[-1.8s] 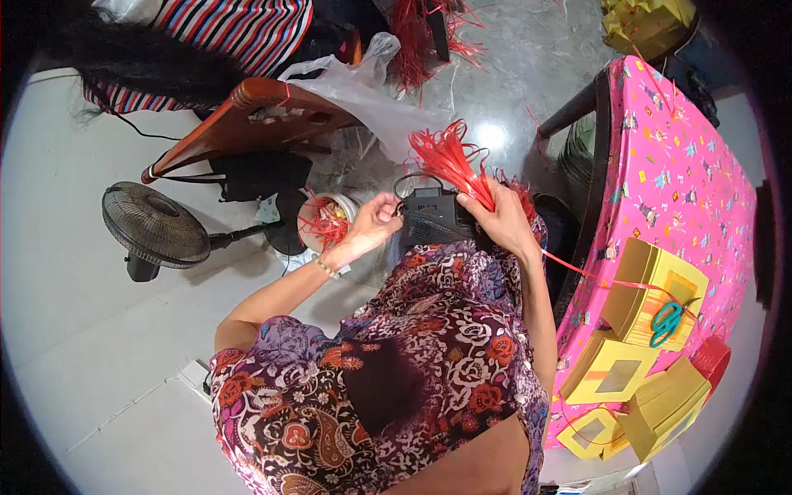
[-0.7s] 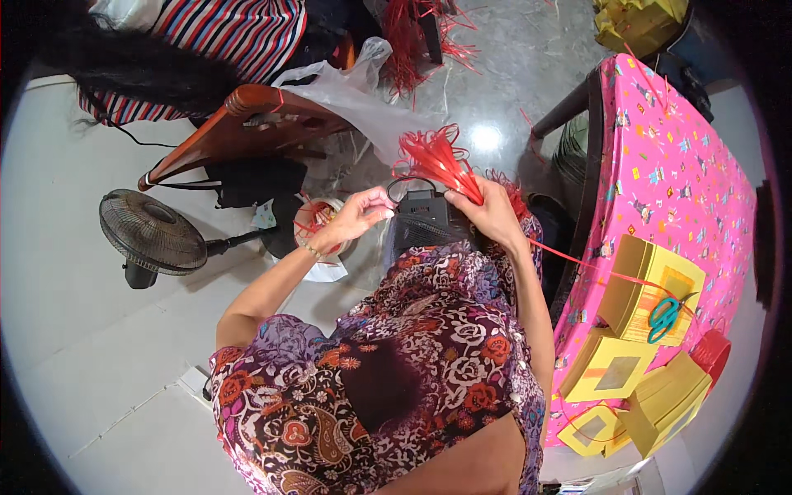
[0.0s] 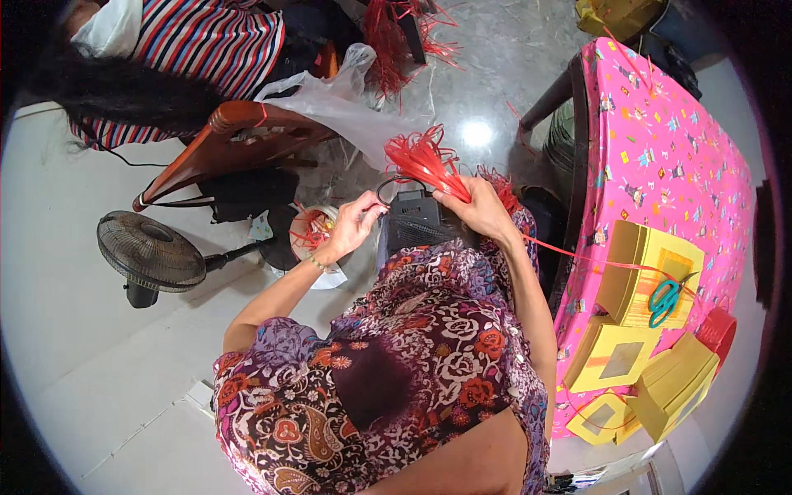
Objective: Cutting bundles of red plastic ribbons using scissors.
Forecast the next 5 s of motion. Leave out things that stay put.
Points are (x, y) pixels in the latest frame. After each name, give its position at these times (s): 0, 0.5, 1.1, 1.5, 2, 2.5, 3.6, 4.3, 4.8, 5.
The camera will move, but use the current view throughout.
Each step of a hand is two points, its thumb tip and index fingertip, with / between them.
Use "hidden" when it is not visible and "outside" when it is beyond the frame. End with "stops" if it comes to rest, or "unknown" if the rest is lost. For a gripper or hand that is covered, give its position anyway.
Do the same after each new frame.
bundle of red plastic ribbons: (439, 171) (492, 169) (570, 205) (617, 194) (596, 205) (612, 266) (605, 266) (596, 266) (624, 283) (640, 241)
left hand: (380, 209)/(380, 205) (421, 162)/(429, 145) (567, 231)/(563, 195) (590, 163)/(597, 147) (497, 83)/(510, 77) (606, 249)/(627, 234) (588, 256)/(610, 257) (575, 286)/(639, 263) (608, 282)/(602, 272) (630, 248)/(617, 250)
right hand: (440, 196)/(447, 194) (491, 197)/(493, 186) (566, 221)/(562, 214) (613, 260)/(602, 254) (623, 317)/(608, 310) (626, 268)/(614, 274) (607, 286)/(613, 273) (600, 305)/(607, 296) (618, 326)/(632, 319) (666, 321)/(660, 313)

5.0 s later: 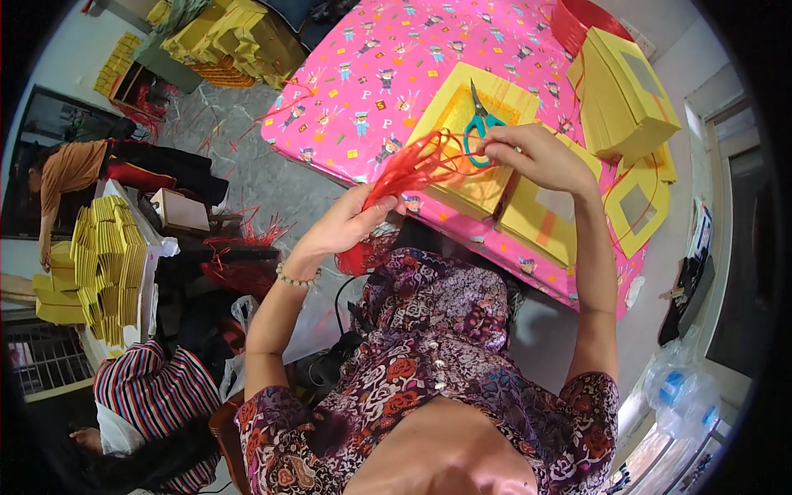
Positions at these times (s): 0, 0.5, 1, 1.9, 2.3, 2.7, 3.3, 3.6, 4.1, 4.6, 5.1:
bundle of red plastic ribbons: (390, 188) (379, 160) (326, 160) (275, 239) (337, 209) (320, 211) (391, 248) (386, 245) (387, 231) (394, 233) (435, 223)
left hand: (394, 201)/(398, 212) (395, 174)/(395, 153) (347, 154)/(357, 149) (176, 170)/(178, 177) (358, 202)/(346, 170) (272, 188)/(271, 197) (352, 208)/(340, 152) (373, 225)/(375, 199) (298, 246)/(301, 235) (379, 276)/(380, 196) (433, 246)/(433, 232)
right hand: (492, 151)/(490, 152) (404, 120)/(377, 123) (372, 131)/(368, 106) (386, 238)/(392, 229) (348, 227)/(353, 220) (361, 233)/(376, 232) (365, 214)/(375, 204) (377, 227)/(397, 219) (482, 233)/(492, 219) (438, 230)/(444, 218) (459, 238)/(462, 209)

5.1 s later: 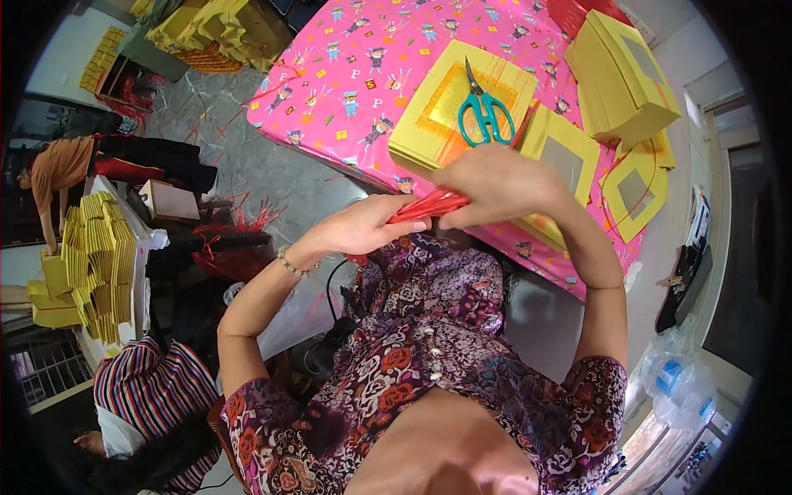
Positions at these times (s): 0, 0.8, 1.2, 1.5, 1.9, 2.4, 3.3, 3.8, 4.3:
bundle of red plastic ribbons: (427, 207) (396, 123) (338, 140) (246, 186) (267, 221) (366, 182) (446, 242) (438, 259) (438, 146)
left hand: (425, 231)/(425, 216) (407, 156)/(412, 139) (364, 142)/(376, 133) (225, 142)/(248, 163) (76, 230)/(91, 251) (140, 237)/(145, 250) (414, 195)/(434, 241) (530, 265)/(512, 265) (532, 72)/(517, 83)
right hand: (453, 222)/(454, 191) (416, 113)/(402, 103) (381, 134)/(378, 105) (347, 259)/(351, 244) (421, 223)/(414, 207) (519, 190)/(507, 170) (379, 271)/(372, 260) (347, 300)/(351, 298) (326, 298)/(326, 290)

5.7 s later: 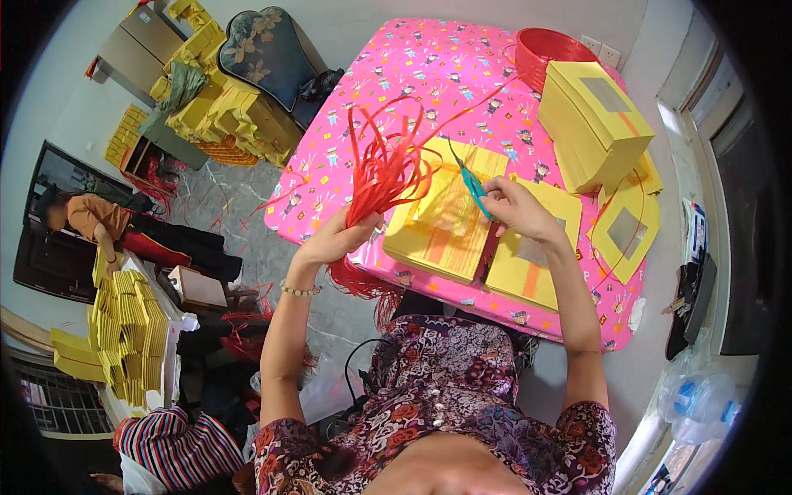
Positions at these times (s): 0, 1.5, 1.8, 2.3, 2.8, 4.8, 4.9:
bundle of red plastic ribbons: (369, 204) (358, 202) (369, 205) (371, 213) (376, 221) (387, 245) (386, 246)
teal-handled scissors: (475, 187) (484, 189) (476, 208) (474, 214) (475, 199) (497, 179) (499, 179)
left hand: (376, 216)/(376, 229) (368, 212)/(372, 230) (375, 213)/(380, 234) (374, 222)/(380, 244) (379, 227)/(381, 251) (386, 270)/(380, 289) (385, 269)/(379, 289)
right hand: (481, 202)/(481, 199) (504, 184)/(474, 204) (509, 203)/(463, 216) (509, 201)/(462, 227) (517, 189)/(458, 221) (526, 172)/(484, 195) (529, 173)/(485, 197)

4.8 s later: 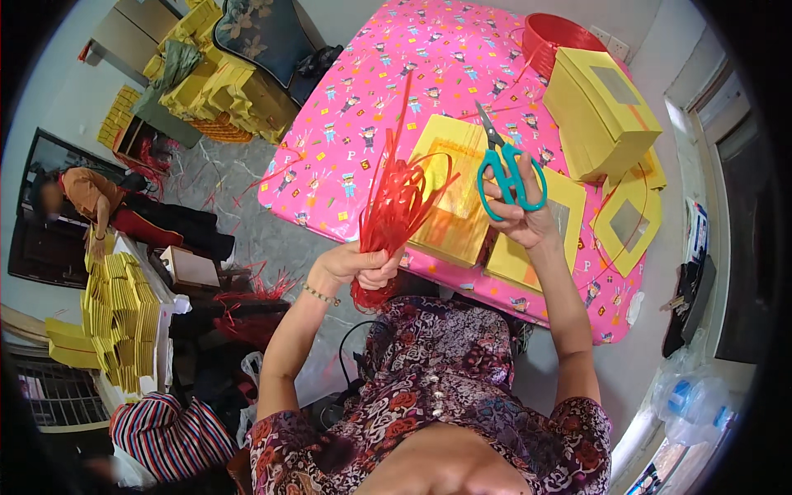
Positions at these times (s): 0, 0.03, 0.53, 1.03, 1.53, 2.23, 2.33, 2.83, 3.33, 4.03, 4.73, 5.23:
bundle of red plastic ribbons: (386, 225) (386, 226) (390, 227) (398, 214) (404, 219) (414, 220) (414, 220) (418, 221) hidden hidden (426, 224) (438, 221)
teal-handled scissors: (504, 161) (505, 161) (484, 211) (529, 199) (498, 237) (498, 219) (497, 223) (497, 225) (497, 233) (507, 239) (525, 242) (500, 228)
left hand: (385, 251)/(378, 271) (385, 250)/(377, 270) (392, 249)/(386, 266) (410, 230)/(407, 249) (414, 231)/(407, 254) (420, 237)/(406, 259) unknown
right hand: (535, 155)/(490, 177) (538, 157)/(491, 179) (521, 197)/(473, 227) (575, 193)/(505, 216) (538, 239)/(480, 245) (536, 230)/(478, 226) (534, 239)/(477, 225) (533, 239)/(476, 236) (539, 241)/(472, 246) (548, 245)/(486, 259) (577, 241)/(505, 244) (537, 222)/(481, 239)

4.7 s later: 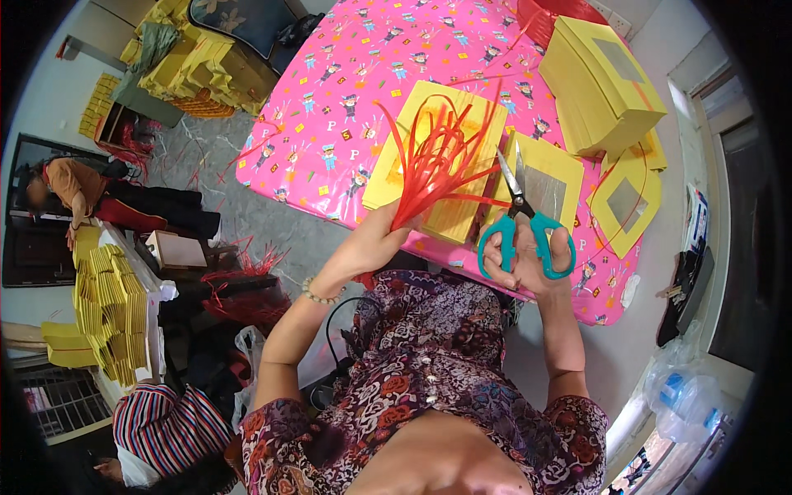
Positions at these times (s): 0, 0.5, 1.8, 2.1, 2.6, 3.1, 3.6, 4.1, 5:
bundle of red plastic ribbons: (415, 198) (427, 195) (431, 204) (430, 203) (437, 210) (433, 207) (433, 212) (432, 212) (439, 218)
teal-handled scissors: (522, 223) (496, 208) (504, 242) (497, 246) (501, 221) (519, 238) (494, 250) (494, 251) (494, 243)
right hand: (578, 225)/(500, 223) (536, 203)/(474, 218) (540, 254)/(477, 250) (534, 261)/(475, 257) (531, 220)/(478, 236) (555, 246)/(492, 248) (520, 255)/(478, 265) (519, 257)/(481, 269) (516, 242)/(478, 260)

